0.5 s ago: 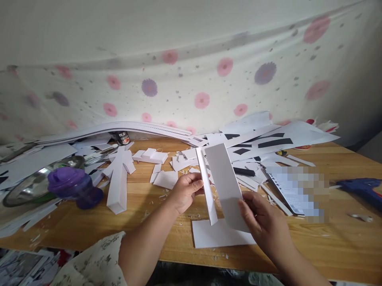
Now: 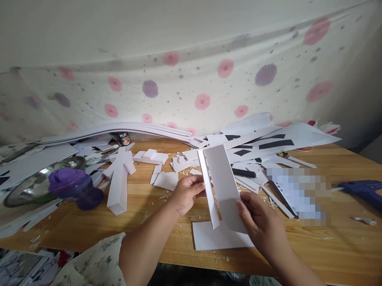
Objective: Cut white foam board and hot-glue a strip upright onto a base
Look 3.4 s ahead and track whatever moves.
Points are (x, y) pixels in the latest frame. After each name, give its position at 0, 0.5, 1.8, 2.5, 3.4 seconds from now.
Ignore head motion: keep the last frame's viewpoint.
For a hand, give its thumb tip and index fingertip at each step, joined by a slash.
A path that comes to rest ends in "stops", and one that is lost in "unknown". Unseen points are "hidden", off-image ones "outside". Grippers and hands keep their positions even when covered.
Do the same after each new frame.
narrow white foam board strip: (208, 189) (209, 190) (206, 184) (206, 183) (210, 181)
wide white foam board panel: (226, 188) (223, 188) (219, 181) (219, 179) (224, 178)
left hand: (209, 184)/(210, 180) (208, 185)/(210, 180) (207, 185)/(207, 181) (209, 184)/(209, 179) (216, 191)/(216, 190)

